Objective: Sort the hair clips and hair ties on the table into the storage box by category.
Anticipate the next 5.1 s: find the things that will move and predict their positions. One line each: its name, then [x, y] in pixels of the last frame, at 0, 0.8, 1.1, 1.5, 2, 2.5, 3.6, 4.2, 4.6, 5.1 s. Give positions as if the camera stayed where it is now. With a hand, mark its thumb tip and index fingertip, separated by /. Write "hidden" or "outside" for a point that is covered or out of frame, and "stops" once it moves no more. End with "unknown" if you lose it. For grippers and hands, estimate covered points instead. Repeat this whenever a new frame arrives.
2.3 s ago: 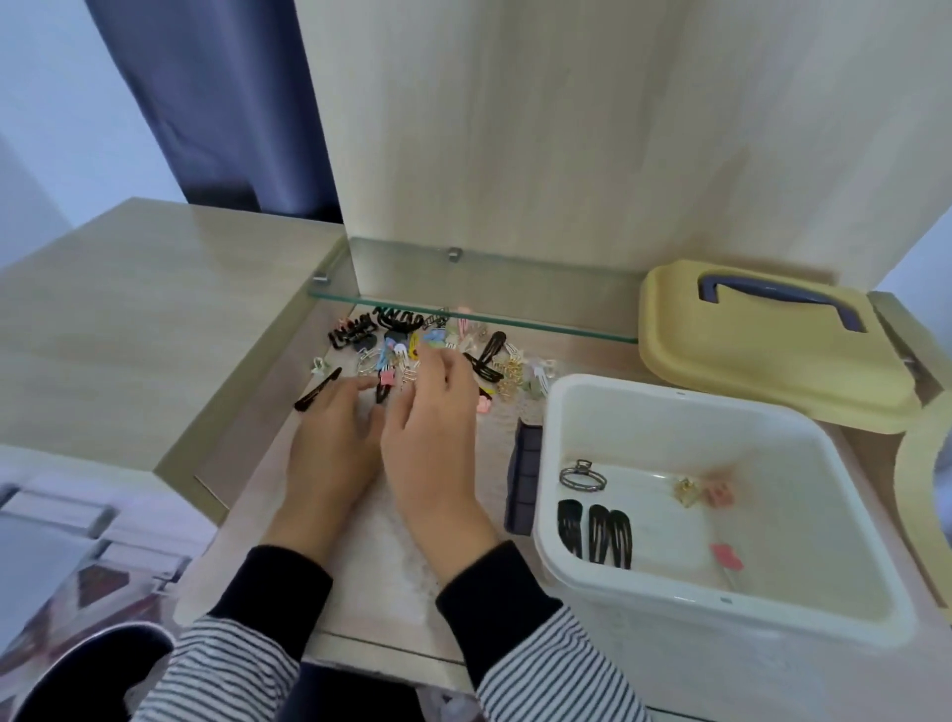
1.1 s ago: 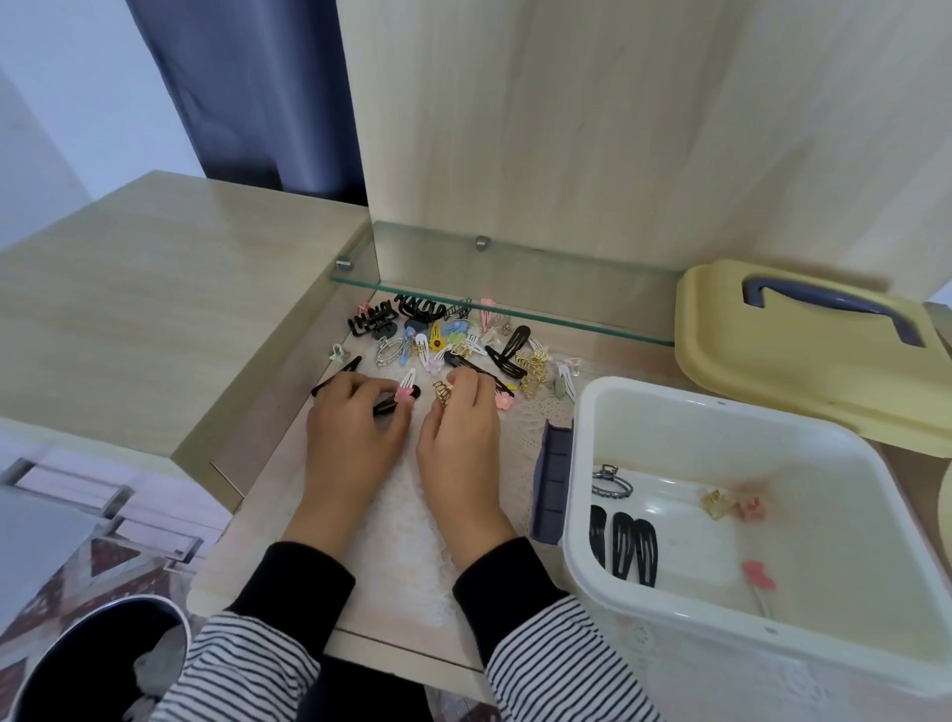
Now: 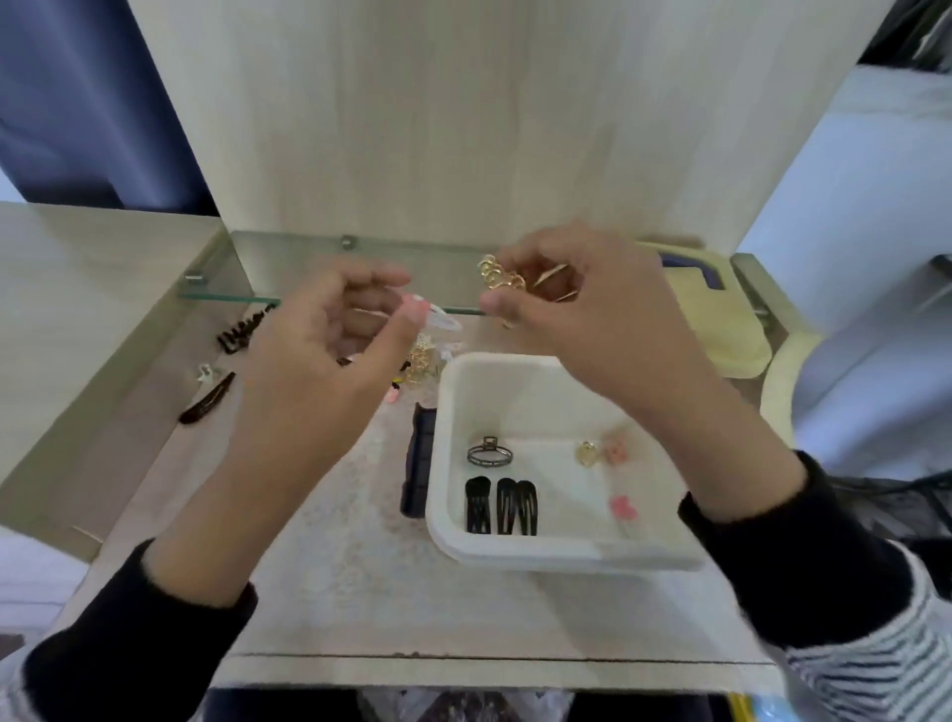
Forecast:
pink bow snap clip: [430, 313] [589, 521] [600, 514] stops
ornate gold claw clip: [501, 275] [603, 437] [609, 434] [608, 436] [547, 459] [534, 455] stops
black snap clip: [261, 408] [267, 410] [267, 410] [267, 410] [267, 410] [267, 410] [262, 416] [265, 399] [252, 398] [243, 390]
pink flower snap clip: [391, 395] [391, 395] [391, 395] [391, 395] hidden hidden hidden hidden [365, 390] [359, 373]
left hand: [422, 298]/[414, 276] [584, 495]/[592, 497] [598, 496]/[599, 496] [580, 439]/[588, 441] [458, 342]/[475, 341] [459, 349]/[474, 377] [276, 416]/[268, 410] [247, 419]/[259, 394] [234, 420]/[253, 376] [231, 406]/[245, 372]
right hand: [480, 294]/[491, 276] [628, 417]/[603, 408] [644, 409]/[619, 403] [639, 413]/[614, 407] [556, 426]/[536, 433] [542, 420]/[523, 423] [332, 438]/[376, 386] [345, 423]/[371, 409] [349, 419]/[376, 401] [343, 428]/[359, 408]

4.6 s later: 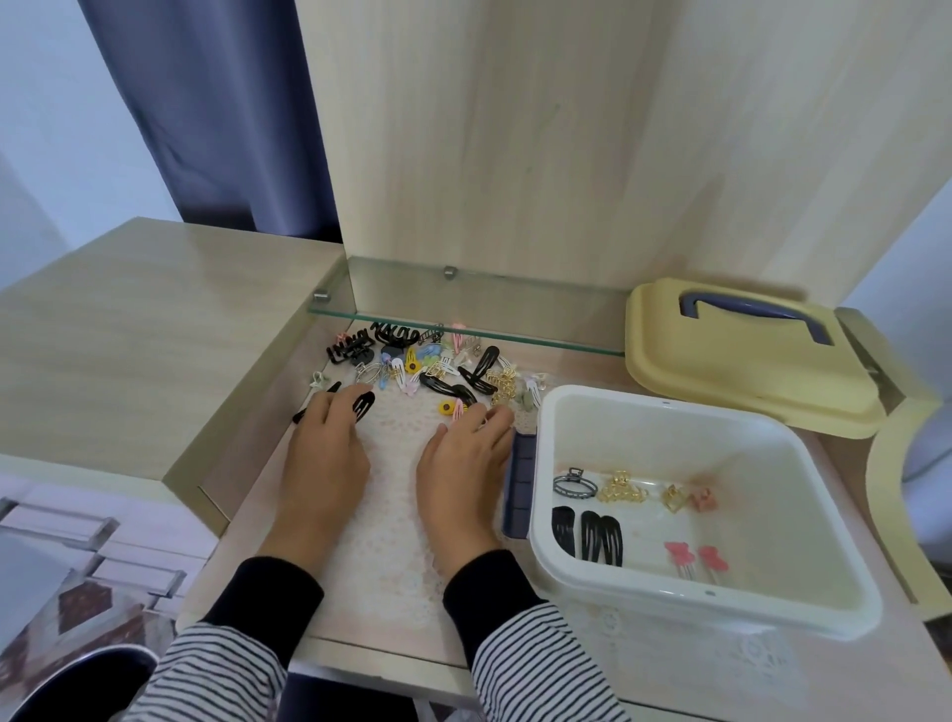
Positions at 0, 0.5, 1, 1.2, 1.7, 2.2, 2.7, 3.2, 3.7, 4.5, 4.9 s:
black snap clip: [361, 406] [359, 398] [423, 336] [540, 340] [659, 473] [652, 542] [634, 549] stops
pink flower snap clip: [460, 409] [476, 395] [510, 363] [677, 330] [712, 492] [712, 553] [708, 564] [701, 560] stops
black snap clip: [317, 402] [317, 402] [317, 402] [317, 402] [317, 402] [317, 402] [317, 402] [317, 402] [317, 402] [323, 400] [341, 422]
left hand: [343, 425]/[363, 387] [346, 412]/[360, 383] [413, 341]/[420, 295] [518, 334]/[550, 289] [666, 455]/[670, 446] [645, 518]/[664, 514] [637, 523]/[637, 505] [661, 485]/[660, 479] [475, 337]/[495, 323] [334, 441]/[327, 414] [329, 441]/[341, 416]
right hand: [441, 436]/[467, 421] [435, 443]/[452, 426] [489, 379]/[488, 370] [647, 325]/[668, 335] [698, 479]/[681, 483] [722, 513]/[689, 525] [705, 531]/[687, 531] [692, 472]/[672, 466] [599, 340]/[590, 306] [425, 447]/[439, 404] [438, 444]/[445, 414]

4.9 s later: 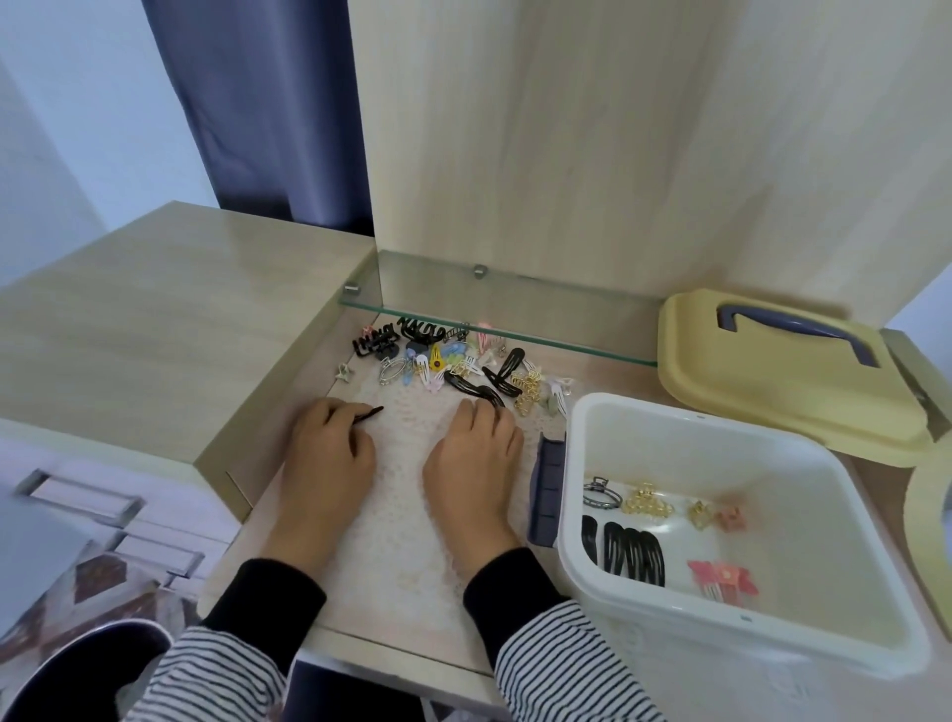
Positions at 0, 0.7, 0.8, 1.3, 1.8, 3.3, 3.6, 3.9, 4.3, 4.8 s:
black snap clip: [364, 415] [374, 406] [372, 404] [571, 342] [626, 561] hidden [613, 550] stops
yellow sunflower snap clip: hidden hidden hidden [700, 438] [743, 577] hidden [727, 583] stops
left hand: [352, 434]/[365, 410] [352, 413]/[370, 397] [358, 405]/[366, 388] [564, 325]/[563, 284] [648, 509]/[662, 525] [468, 329]/[483, 301] [400, 358]/[401, 331] [430, 378]/[429, 368] [439, 396]/[448, 382] [440, 399]/[437, 397]
right hand: [461, 444]/[469, 414] [457, 470]/[445, 436] [456, 475]/[440, 442] [659, 407]/[668, 410] [752, 532]/[732, 556] [567, 339]/[560, 310] [438, 362]/[451, 316] [473, 411]/[488, 374] [485, 426]/[487, 411] [478, 431]/[478, 413]

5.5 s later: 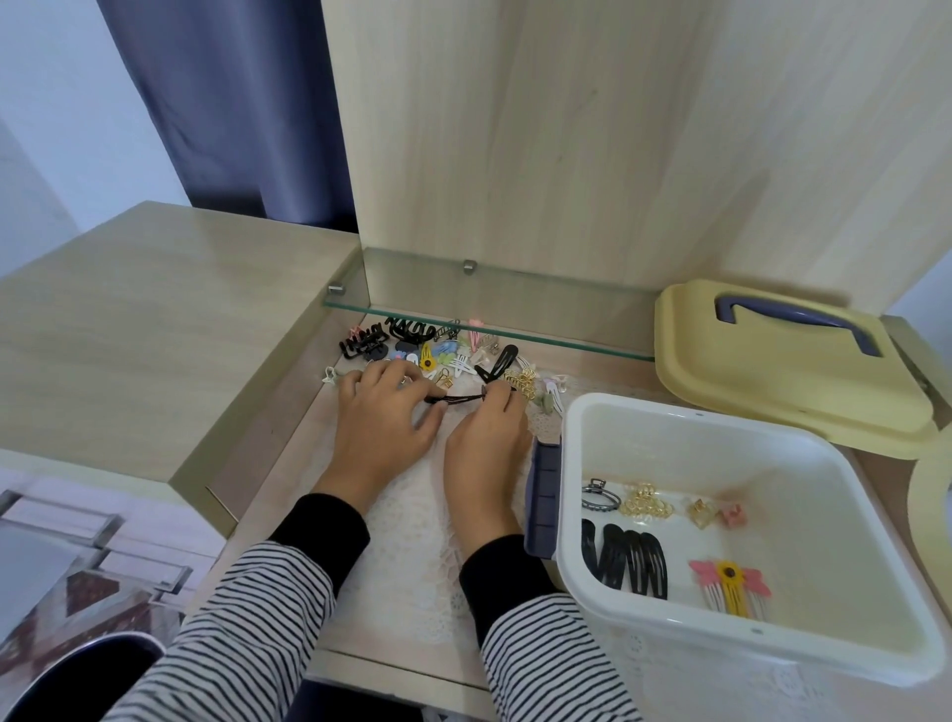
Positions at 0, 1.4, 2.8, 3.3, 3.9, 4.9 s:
black snap clip: [452, 399] [402, 313] [620, 550] [624, 561] hidden hidden
black snap clip: hidden [442, 334] [656, 557] [656, 565] hidden hidden
pale lilac snap clip: [446, 385] [446, 385] [446, 385] [446, 385] hidden [421, 384]
left hand: [439, 401]/[436, 398] [368, 299]/[384, 291] [616, 497]/[603, 499] [619, 483]/[619, 477] [499, 328]/[510, 312] [417, 394]/[407, 384]
right hand: [481, 427]/[484, 399] [445, 339]/[430, 340] [662, 535]/[635, 529] [673, 505]/[652, 510] [621, 337]/[613, 314] [443, 410]/[455, 359]

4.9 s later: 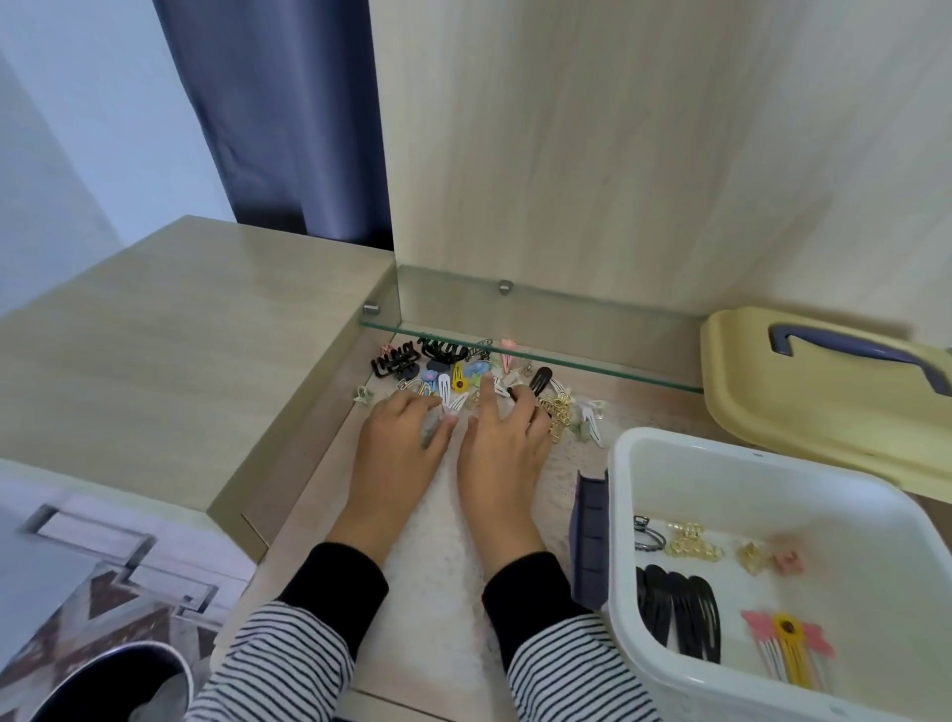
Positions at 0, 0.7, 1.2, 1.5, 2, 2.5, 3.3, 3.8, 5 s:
pale lilac snap clip: [454, 406] [446, 411] [489, 336] [734, 383] [755, 616] [731, 632] stops
small gold claw clip: [479, 397] [501, 401] [534, 406] [844, 439] [788, 552] [785, 566] [791, 582] stops
silver claw clip: [430, 398] [430, 398] [430, 398] [430, 398] [430, 398] [430, 398] [430, 398] hidden [402, 428]
left hand: [449, 417]/[438, 406] [444, 418]/[445, 409] [484, 350]/[485, 326] [713, 355]/[736, 347] [768, 590]/[783, 586] [740, 590]/[741, 600] [716, 449]/[708, 436] [451, 406]/[461, 385] [410, 420]/[405, 424]
right hand: [475, 434]/[489, 382] [474, 434]/[479, 421] [516, 412]/[511, 394] [791, 465]/[785, 439] [825, 544]/[770, 528] [808, 543]/[786, 552] [806, 489]/[779, 491] [567, 394]/[546, 373] [494, 455]/[533, 418]

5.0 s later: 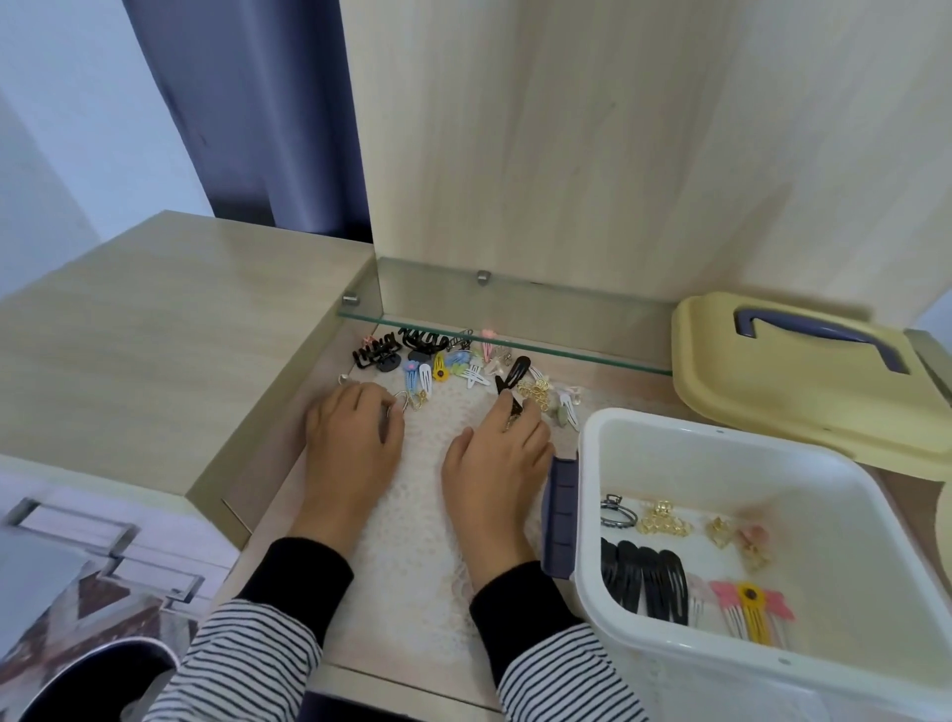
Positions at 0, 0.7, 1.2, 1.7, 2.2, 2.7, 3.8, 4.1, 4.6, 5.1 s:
silver claw clip: [384, 417] [384, 406] [377, 391] [484, 340] [685, 461] [644, 504] [633, 512] stops
rectangular gold claw clip: [525, 417] [488, 414] [458, 412] [559, 343] [763, 475] [752, 557] [737, 552] stops
left hand: [391, 408]/[386, 413] [394, 407]/[387, 405] [392, 392]/[384, 384] [494, 335]/[497, 330] [690, 448]/[689, 447] [619, 465]/[631, 480] [580, 373]/[597, 355] [433, 365]/[446, 343] [391, 396]/[402, 377] [374, 408]/[402, 378]
right hand: [474, 441]/[511, 404] [487, 449]/[492, 433] [453, 424]/[448, 397] [537, 339]/[540, 322] [762, 471]/[749, 468] [753, 535]/[723, 546] [699, 381]/[678, 373] [543, 360]/[538, 321] [440, 439]/[469, 393] [471, 446]/[488, 414]

